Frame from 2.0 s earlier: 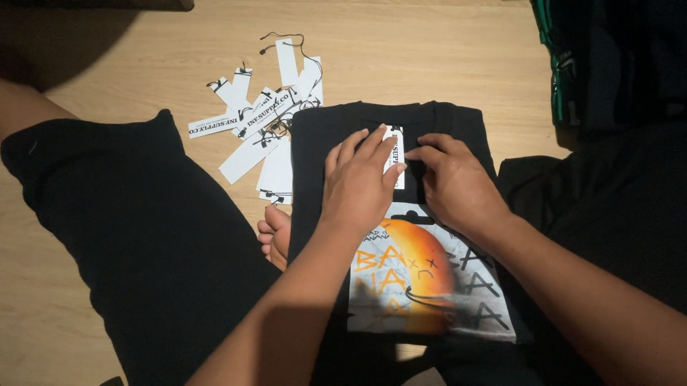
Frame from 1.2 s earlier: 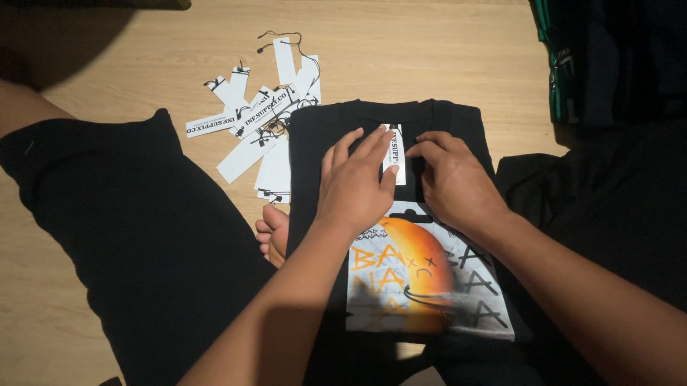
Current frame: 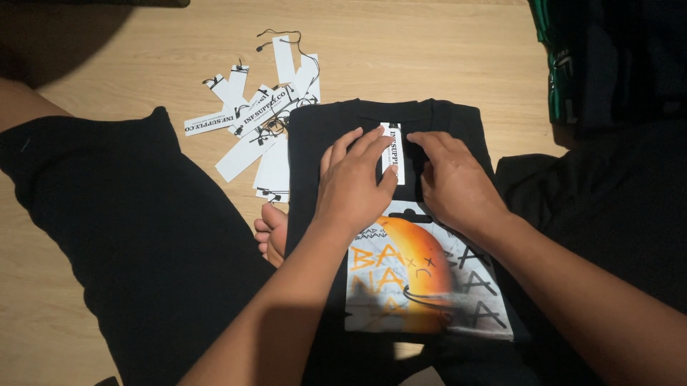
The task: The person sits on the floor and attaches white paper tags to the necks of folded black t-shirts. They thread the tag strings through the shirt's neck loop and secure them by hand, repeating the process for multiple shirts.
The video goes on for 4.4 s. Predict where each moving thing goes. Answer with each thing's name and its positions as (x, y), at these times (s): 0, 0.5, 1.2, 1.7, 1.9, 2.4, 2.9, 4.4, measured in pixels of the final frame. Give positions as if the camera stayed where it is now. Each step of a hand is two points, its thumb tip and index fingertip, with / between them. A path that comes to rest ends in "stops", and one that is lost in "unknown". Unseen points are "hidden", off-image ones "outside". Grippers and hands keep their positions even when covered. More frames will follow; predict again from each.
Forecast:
left hand: (390, 169)/(388, 141) (391, 169)/(392, 143) (409, 186)/(393, 144) (411, 173)/(394, 143) (411, 167)/(395, 143) (406, 145)/(395, 145) (394, 141)/(393, 145) (363, 147)/(349, 122)
right hand: (433, 174)/(411, 136) (431, 174)/(406, 140) (430, 176)/(405, 146) (430, 177)/(405, 147) (430, 177)/(405, 146) (430, 176)/(406, 148) (430, 177)/(406, 150) (428, 168)/(422, 136)

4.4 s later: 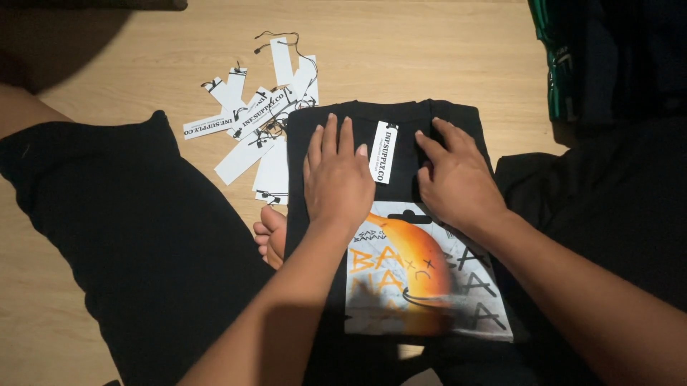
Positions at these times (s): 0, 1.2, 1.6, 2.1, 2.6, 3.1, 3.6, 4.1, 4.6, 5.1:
black t-shirt with banana print: (403, 226) (404, 226) (404, 225) (403, 225) (403, 226) (404, 225) (406, 223) (400, 216) (402, 214) (407, 206)
left hand: (362, 148)/(348, 124) (305, 141)/(284, 134) (308, 141)/(289, 132) (307, 138)/(282, 130) (313, 125)/(299, 127) (306, 152)/(299, 148) (315, 147)/(292, 137) (305, 134)/(289, 141) (306, 163)/(287, 173) (300, 165)/(285, 182)
right hand: (427, 169)/(420, 137) (444, 152)/(471, 114) (459, 145)/(493, 117) (461, 142)/(472, 116) (448, 127)/(467, 111) (467, 141)/(490, 129) (459, 146)/(492, 135) (469, 116)/(483, 110) (462, 150)/(484, 148) (476, 158)/(485, 161)

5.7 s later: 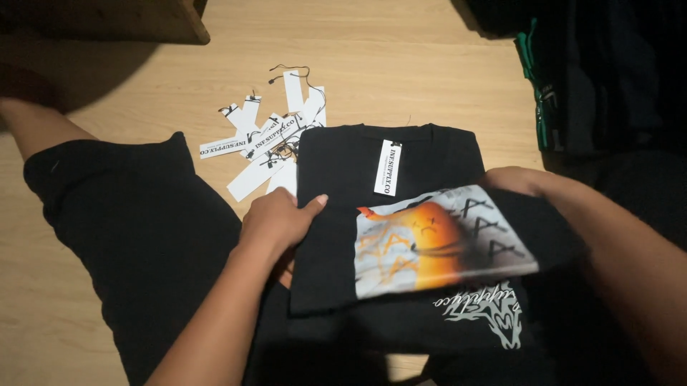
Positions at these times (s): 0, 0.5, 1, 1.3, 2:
black t-shirt with banana print: (412, 220) (413, 222) (412, 228) (411, 230) (406, 235)
left hand: (316, 199)/(290, 209) (313, 214)/(289, 246) (311, 190)/(294, 207) (317, 177)/(311, 200) (323, 174)/(299, 167)
right hand: (482, 201)/(480, 196) (485, 193)/(484, 196) (486, 187)/(484, 194) (465, 193)/(490, 197) (473, 177)/(494, 154)

